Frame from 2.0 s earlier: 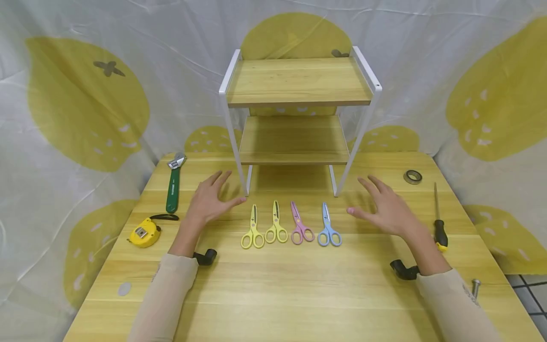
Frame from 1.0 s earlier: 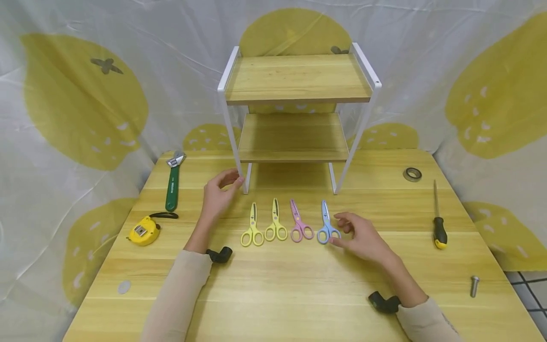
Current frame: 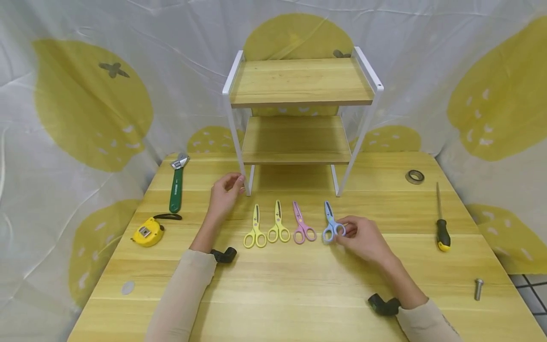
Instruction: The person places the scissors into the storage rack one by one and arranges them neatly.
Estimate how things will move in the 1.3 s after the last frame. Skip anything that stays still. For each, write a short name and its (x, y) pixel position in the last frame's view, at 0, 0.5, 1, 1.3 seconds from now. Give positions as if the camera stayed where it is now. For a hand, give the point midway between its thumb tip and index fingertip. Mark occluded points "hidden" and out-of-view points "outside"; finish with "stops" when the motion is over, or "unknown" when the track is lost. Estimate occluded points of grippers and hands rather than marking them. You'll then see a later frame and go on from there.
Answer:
blue scissors: (332, 225) (325, 212) (315, 156) (301, 107)
right hand: (330, 232) (325, 220) (319, 168) (301, 117)

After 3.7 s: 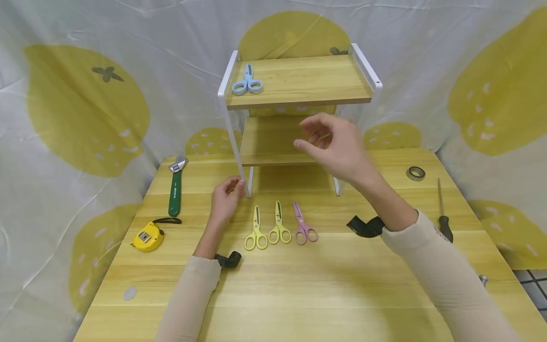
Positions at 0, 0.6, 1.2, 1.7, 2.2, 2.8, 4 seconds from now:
pink scissors: (303, 226) (303, 226) (303, 226) (303, 227) (305, 225) (314, 215) (304, 73)
right hand: (292, 136) (305, 211) (305, 230) (302, 237) (304, 234) (311, 222) (302, 78)

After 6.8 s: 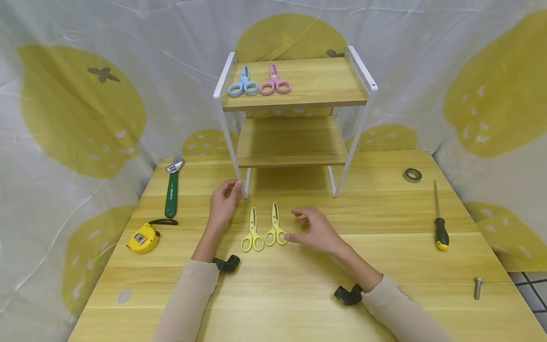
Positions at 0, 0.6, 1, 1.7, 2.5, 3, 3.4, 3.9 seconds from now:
yellow scissors: (276, 227) (276, 227) (276, 228) (284, 225) (304, 171) (318, 77) (308, 69) (305, 79)
right hand: (282, 226) (275, 235) (274, 238) (283, 231) (309, 185) (320, 87) (308, 71) (304, 78)

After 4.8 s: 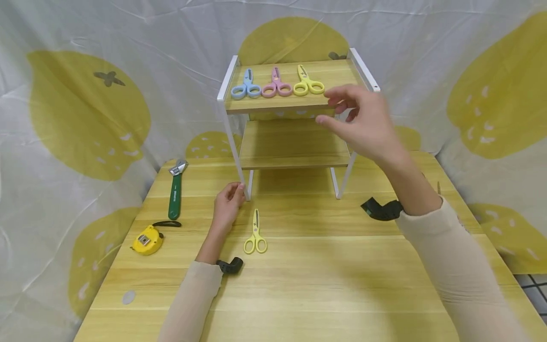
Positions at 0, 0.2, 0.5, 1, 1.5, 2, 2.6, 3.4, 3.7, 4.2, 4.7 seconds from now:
yellow scissors: (256, 235) (256, 235) (256, 235) (256, 235) (256, 235) (256, 235) (264, 234) (298, 188) (334, 131) (361, 68) (348, 69)
right hand: (315, 107) (310, 144) (291, 191) (264, 232) (255, 243) (253, 245) (263, 240) (303, 198) (339, 142) (362, 75) (346, 68)

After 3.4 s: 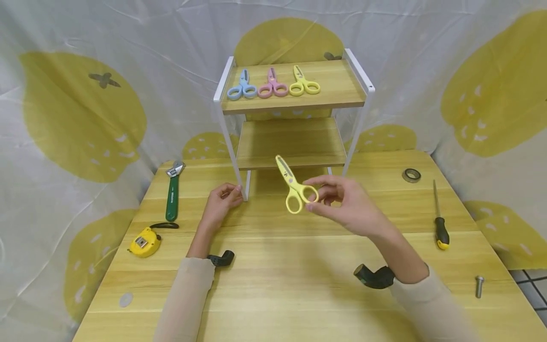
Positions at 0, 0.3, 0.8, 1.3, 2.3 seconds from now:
yellow scissors: (295, 188) (330, 130) (355, 68) (343, 69) (337, 81)
right hand: (299, 197) (335, 142) (357, 75) (341, 68) (340, 79)

